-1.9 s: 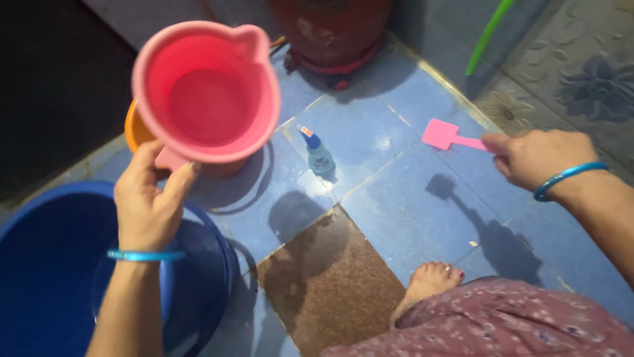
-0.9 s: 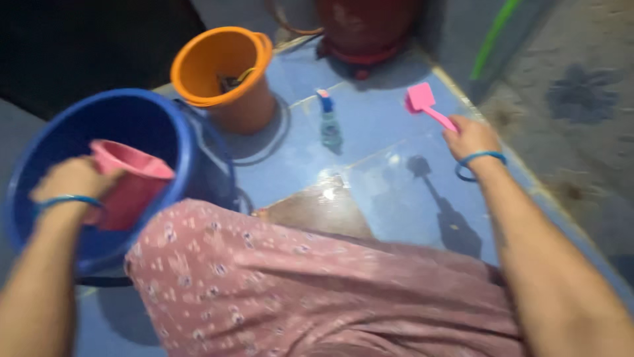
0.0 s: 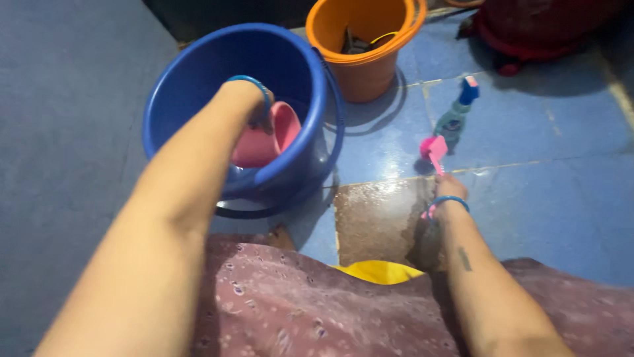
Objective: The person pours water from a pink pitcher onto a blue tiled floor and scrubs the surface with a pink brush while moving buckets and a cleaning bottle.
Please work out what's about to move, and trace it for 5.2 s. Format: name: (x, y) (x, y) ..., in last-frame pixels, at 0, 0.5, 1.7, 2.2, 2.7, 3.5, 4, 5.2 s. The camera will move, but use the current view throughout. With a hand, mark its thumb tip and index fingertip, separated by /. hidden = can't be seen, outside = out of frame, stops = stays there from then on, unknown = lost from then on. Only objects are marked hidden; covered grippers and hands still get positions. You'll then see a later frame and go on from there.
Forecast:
pink plastic pitcher: (266, 139) (279, 150) (233, 37) (448, 159) (515, 140) (423, 166) (431, 185) (428, 156)
pink scrub brush: (438, 169) (417, 168) (513, 190) (454, 176) (469, 226) (562, 188) (534, 201) (568, 232)
left hand: (273, 123)/(260, 115) (277, 122)/(283, 113) (215, 71)/(195, 51) (423, 165)/(413, 130) (491, 173)/(476, 142) (411, 188)/(398, 165) (424, 189)/(420, 168) (414, 180)/(400, 157)
right hand: (442, 180)/(442, 177) (417, 185)/(424, 173) (510, 202)/(512, 205) (463, 201)/(458, 191) (501, 237)/(497, 236) (572, 217)/(565, 206) (545, 216)/(549, 220) (584, 264)/(591, 254)

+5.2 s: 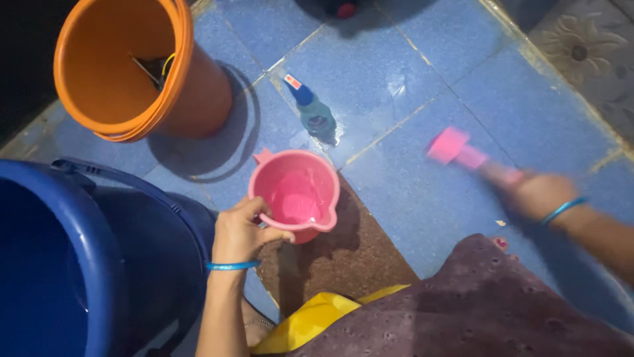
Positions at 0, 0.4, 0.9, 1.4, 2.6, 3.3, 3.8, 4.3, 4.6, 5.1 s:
pink plastic pitcher: (294, 194) (295, 201) (287, 212) (354, 171) (321, 197) (342, 192) outside (417, 121) (408, 142) outside
pink scrub brush: (478, 163) (474, 154) (424, 108) (411, 96) (521, 46) outside outside outside outside outside
left hand: (293, 235)/(264, 214) (288, 241)/(264, 218) (279, 246)/(255, 228) (341, 199)/(325, 166) (311, 239)/(291, 208) (332, 210)/(321, 179) outside/(627, 1) (397, 153)/(383, 113) (381, 167)/(376, 131) outside
right hand: (504, 192)/(507, 175) (506, 181)/(495, 164) (444, 132)/(428, 118) (428, 119)/(428, 109) (527, 70)/(530, 58) outside/(627, 148) outside outside outside outside

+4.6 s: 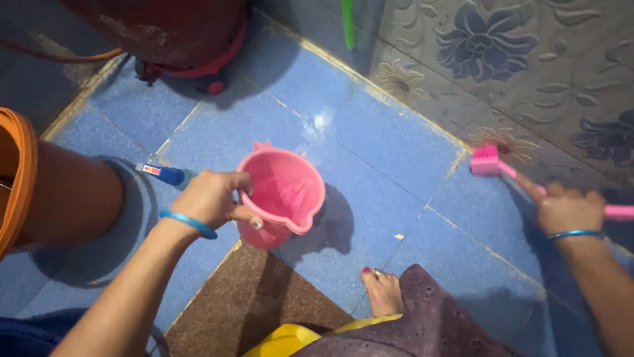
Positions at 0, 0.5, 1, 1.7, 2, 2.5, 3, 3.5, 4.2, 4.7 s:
pink plastic pitcher: (280, 195) (483, 84) (281, 153) (248, 207) (228, 219) (210, 244) (181, 270) (140, 333) (162, 291) (274, 167)
pink scrub brush: (525, 182) (596, 39) (599, 258) (367, 95) (516, 190) (290, 162) (301, 158) (314, 128) (310, 114) (298, 109)
left hand: (260, 226)/(250, 194) (457, 114)/(434, 56) (277, 186)/(248, 167) (246, 244)/(219, 228) (230, 258)/(202, 245) (215, 276)/(189, 264) (185, 307)/(154, 295) outside/(109, 355) (160, 326)/(137, 306) (273, 183)/(254, 166)
right hand: (547, 193)/(521, 169) (544, 146)/(542, 121) (569, 274)/(592, 265) (375, 106)/(382, 105) (501, 200)/(504, 187) (305, 166)/(315, 166) (318, 172)/(317, 159) (320, 138)/(326, 130) (325, 131)/(330, 123) (315, 118)/(327, 122)

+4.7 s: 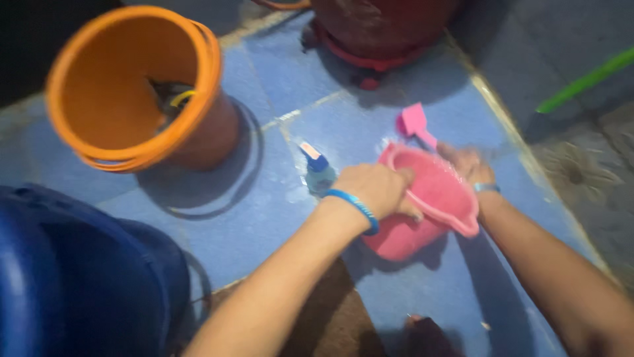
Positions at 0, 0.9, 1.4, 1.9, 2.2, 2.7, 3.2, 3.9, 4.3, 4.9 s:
pink plastic pitcher: (421, 203) (348, 249) (282, 263) (236, 307) (216, 336) outside (204, 344) (292, 322) (337, 233) (237, 297)
pink scrub brush: (428, 139) (427, 102) (404, 132) (405, 215) (325, 215) (300, 200) (309, 245) (401, 158) (465, 122) (397, 136)
left hand: (416, 221)/(395, 190) (335, 285)/(316, 266) (286, 294)/(268, 274) (248, 325)/(234, 297) (230, 350)/(216, 315) outside/(206, 333) outside/(202, 339) (295, 307)/(288, 274) (321, 274)/(301, 242) (225, 336)/(213, 311)
right hand: (443, 156)/(450, 165) (433, 123)/(435, 113) (417, 159)/(410, 139) (442, 254)/(415, 223) (359, 237)/(334, 219) (324, 224)/(308, 208) (347, 254)/(317, 244) (413, 193)/(410, 168) (462, 141)/(469, 133) (406, 163)/(404, 141)

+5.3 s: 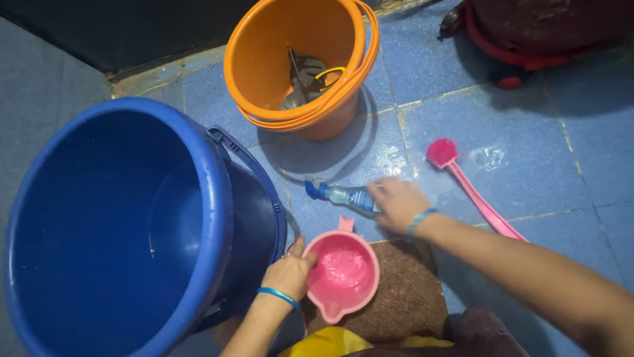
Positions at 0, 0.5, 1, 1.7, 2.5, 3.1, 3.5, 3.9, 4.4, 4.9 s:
pink plastic pitcher: (341, 273) (354, 274) stops
blue spray cleaner bottle: (351, 197) (388, 172) (419, 182) (417, 184) (417, 184) (417, 184) (417, 184) (416, 188) (427, 189) (517, 188)
orange bucket: (300, 65) (300, 65) (292, 54) (390, 50) outside outside stops
left hand: (306, 272)/(316, 261) (337, 179)/(306, 168) (289, 100)/(294, 98) (344, 147)/(321, 98) (445, 270)/(451, 237) (341, 245)/(342, 222) (354, 248)/(353, 224) (410, 221)/(396, 174) (429, 197)/(416, 178) (392, 232)/(389, 211)
right hand: (383, 216)/(373, 185) (391, 206)/(399, 165) (409, 208)/(412, 172) (553, 110)/(558, 70) outside outside (457, 195)/(466, 171) (426, 213)/(431, 177) (412, 207)/(428, 166) (490, 194)/(509, 173)

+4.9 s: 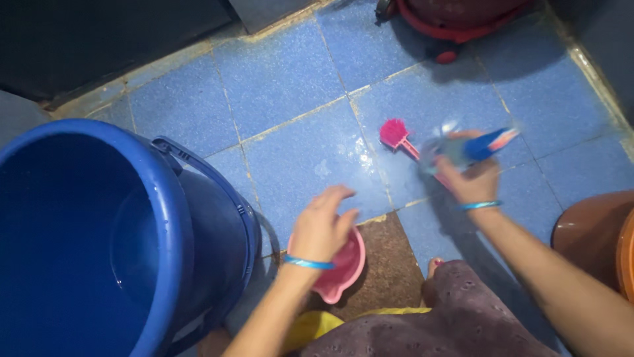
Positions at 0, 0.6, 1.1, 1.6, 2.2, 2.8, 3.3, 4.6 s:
pink plastic pitcher: (337, 263) (337, 263) (307, 254) (56, 269) (169, 250) (11, 143) (284, 61) (276, 54)
pink scrub brush: (411, 150) (411, 150) (411, 150) (410, 160) (351, 134) (369, 99) (352, 119) (458, 86)
blue spray cleaner bottle: (461, 151) (551, 160) stops
left hand: (355, 211)/(350, 192) (276, 274)/(294, 248) (280, 303)/(258, 273) (68, 310)/(8, 290) (186, 245)/(175, 229) (104, 192)/(53, 162) (267, 100)/(239, 64) (273, 89)/(244, 51)
right hand: (441, 160)/(453, 138) (509, 188)/(553, 185) (453, 171)/(448, 146) (422, 175)/(426, 158) (375, 149)/(378, 134) (382, 136)/(370, 119) (372, 139)/(369, 128) (477, 140)/(487, 125)

